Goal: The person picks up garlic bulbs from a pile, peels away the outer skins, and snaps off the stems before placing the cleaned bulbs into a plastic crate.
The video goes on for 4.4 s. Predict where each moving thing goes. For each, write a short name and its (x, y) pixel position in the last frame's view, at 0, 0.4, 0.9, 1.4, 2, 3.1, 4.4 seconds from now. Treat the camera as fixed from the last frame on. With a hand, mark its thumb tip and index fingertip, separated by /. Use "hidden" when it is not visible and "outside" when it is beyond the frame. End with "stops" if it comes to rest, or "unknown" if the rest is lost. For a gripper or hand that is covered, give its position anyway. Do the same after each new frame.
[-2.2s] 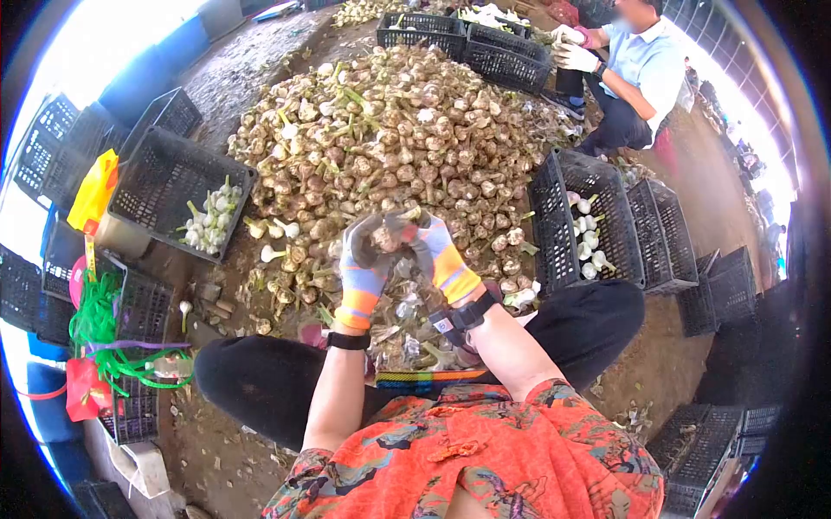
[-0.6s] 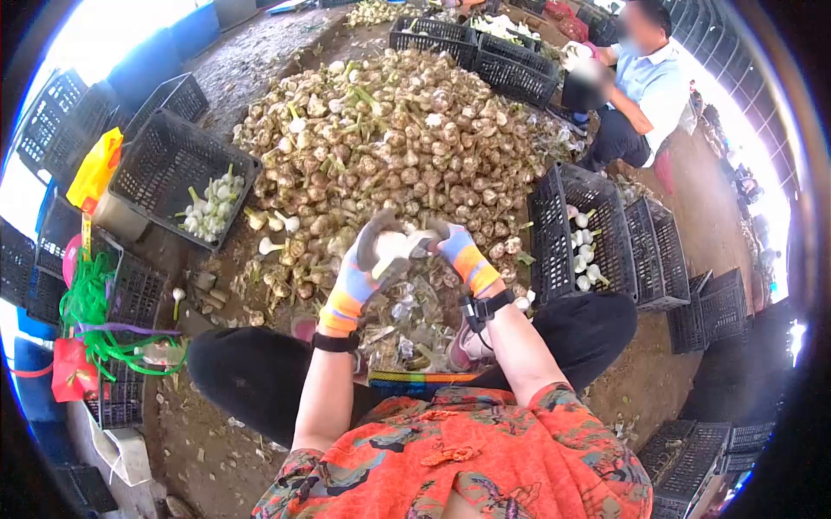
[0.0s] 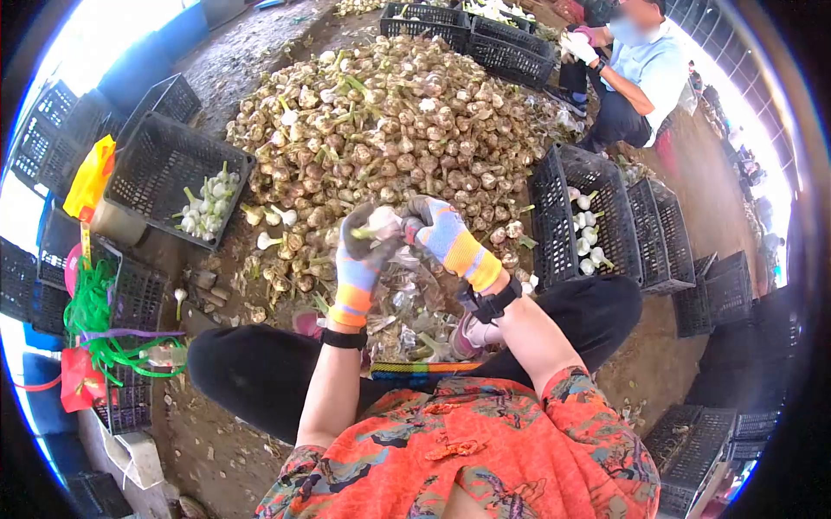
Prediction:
garlic bulb with pale green stem: hidden hidden hidden (391, 218) (381, 224) (382, 247) hidden
left hand: (397, 240)/(372, 207) (352, 225)/(365, 207) (295, 219)/(310, 207) (397, 229)/(383, 201) (381, 237)/(368, 208) (409, 258)/(381, 206) (374, 229)/(384, 232)
right hand: (404, 234)/(401, 227) (428, 230)/(431, 226) (444, 243)/(444, 234) (410, 218)/(402, 210) (412, 230)/(403, 212) (397, 237)/(398, 221) (427, 250)/(433, 236)

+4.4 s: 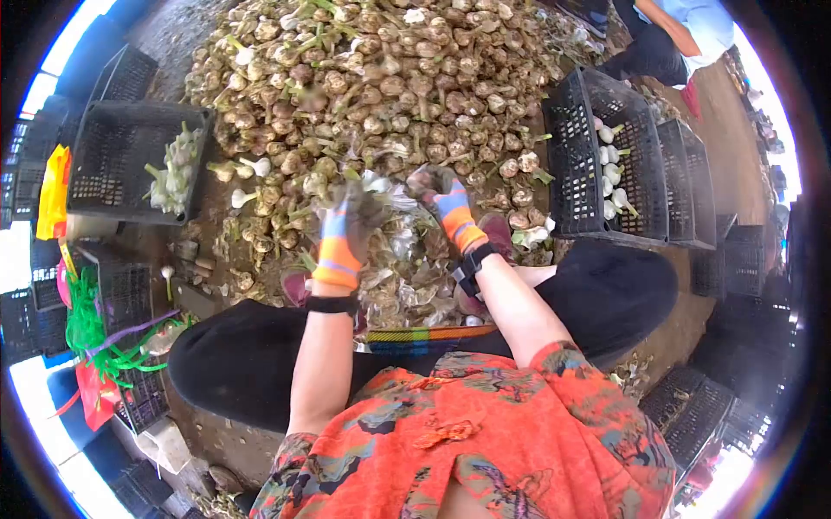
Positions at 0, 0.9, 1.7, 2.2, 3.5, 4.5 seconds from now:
garlic bulb with thin stem: hidden (352, 205) (333, 189) (330, 190) (338, 190) (344, 232)
left hand: (351, 185)/(366, 184) (364, 213)/(328, 190) (339, 216)/(308, 183) (351, 212)/(313, 195) (330, 209)/(322, 170) (373, 249)/(329, 172)
right hand: (423, 193)/(430, 175) (373, 192)/(366, 167) (378, 194)/(372, 159) (376, 194)/(362, 169) (384, 201)/(358, 182) (405, 183)/(395, 152)

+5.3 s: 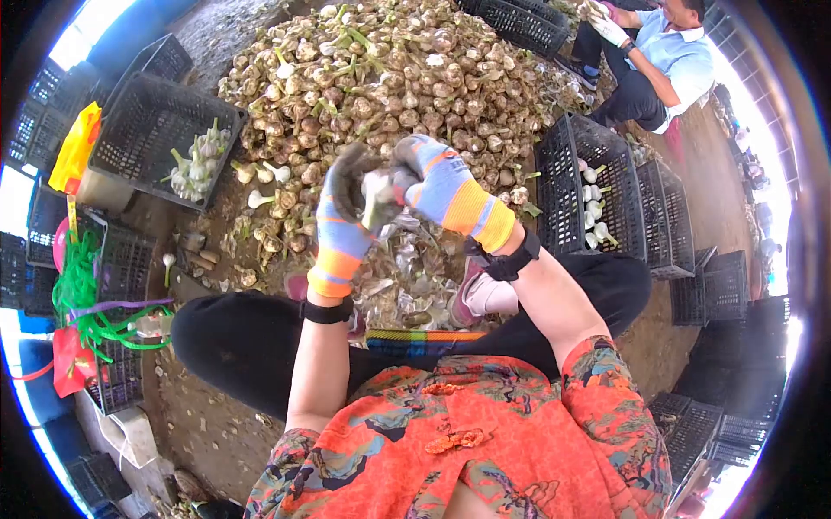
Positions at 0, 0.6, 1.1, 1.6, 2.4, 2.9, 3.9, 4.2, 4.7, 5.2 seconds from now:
garlic bulb with thin stem: (377, 188) (377, 176) (363, 164) (365, 170) (370, 159) (370, 158) (389, 165) (408, 178) (297, 148) hidden
left hand: (392, 195)/(359, 151) (382, 187)/(371, 170) (346, 169)/(350, 156) (374, 173)/(362, 169) (356, 164)/(359, 155) (347, 165)/(363, 142) (388, 176)/(378, 163) (405, 187)/(408, 167) (262, 149)/(291, 135) (402, 175)/(407, 174)
right hand: (397, 184)/(399, 167) (398, 180)/(395, 176) (405, 184)/(399, 177) (387, 184)/(394, 168) (410, 165)/(403, 157) (407, 173)/(406, 171) (418, 185)/(413, 179) (425, 182)/(422, 177) (432, 247)/(436, 241) (458, 190)/(453, 186)

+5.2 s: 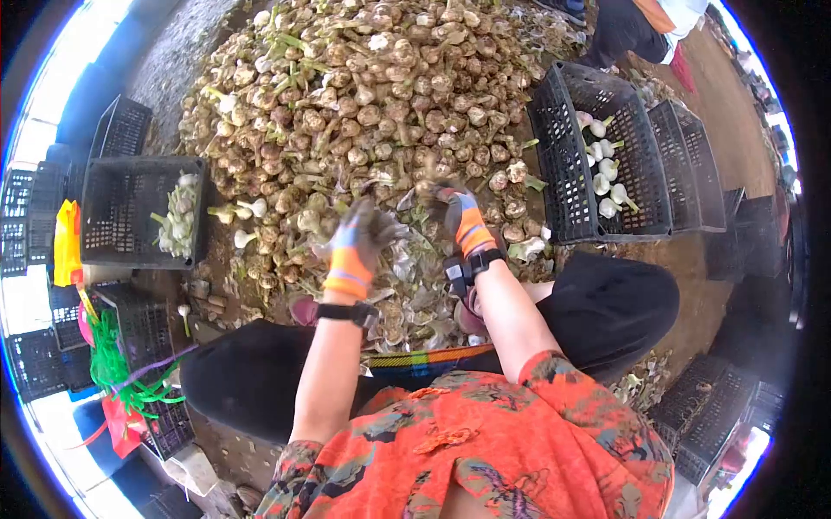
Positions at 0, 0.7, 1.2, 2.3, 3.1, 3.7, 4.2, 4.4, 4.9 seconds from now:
garlic bulb with long yellow-green stem: hidden hidden hidden hidden (379, 210) (362, 243) (346, 243) (340, 259) (352, 258)
left hand: (357, 204)/(365, 199) (394, 263)/(365, 220) (409, 283)/(343, 225) (363, 213)/(340, 191) (389, 226)/(366, 189) (384, 257)/(349, 224) (325, 247)/(342, 226) (346, 270)/(337, 221) (377, 268)/(344, 218)
right hand: (438, 190)/(433, 184) (394, 235)/(390, 213) (409, 229)/(380, 229) (541, 184)/(541, 186) (408, 214)/(404, 182) (392, 238)/(385, 208) (397, 234)/(386, 215) (420, 200)/(414, 184) (374, 249)/(373, 231)

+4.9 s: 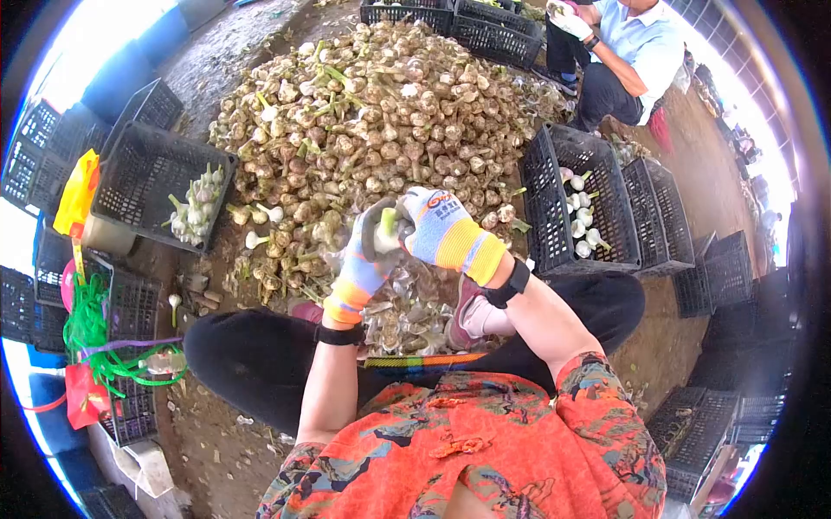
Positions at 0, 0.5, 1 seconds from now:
garlic bulb with long yellow-green stem: (387, 235) (375, 213) (367, 225)
left hand: (403, 248)/(387, 202) (367, 216)/(363, 208) (329, 214)/(353, 201)
right hand: (407, 227)/(408, 215) (395, 248)/(387, 229) (449, 227)/(430, 219)

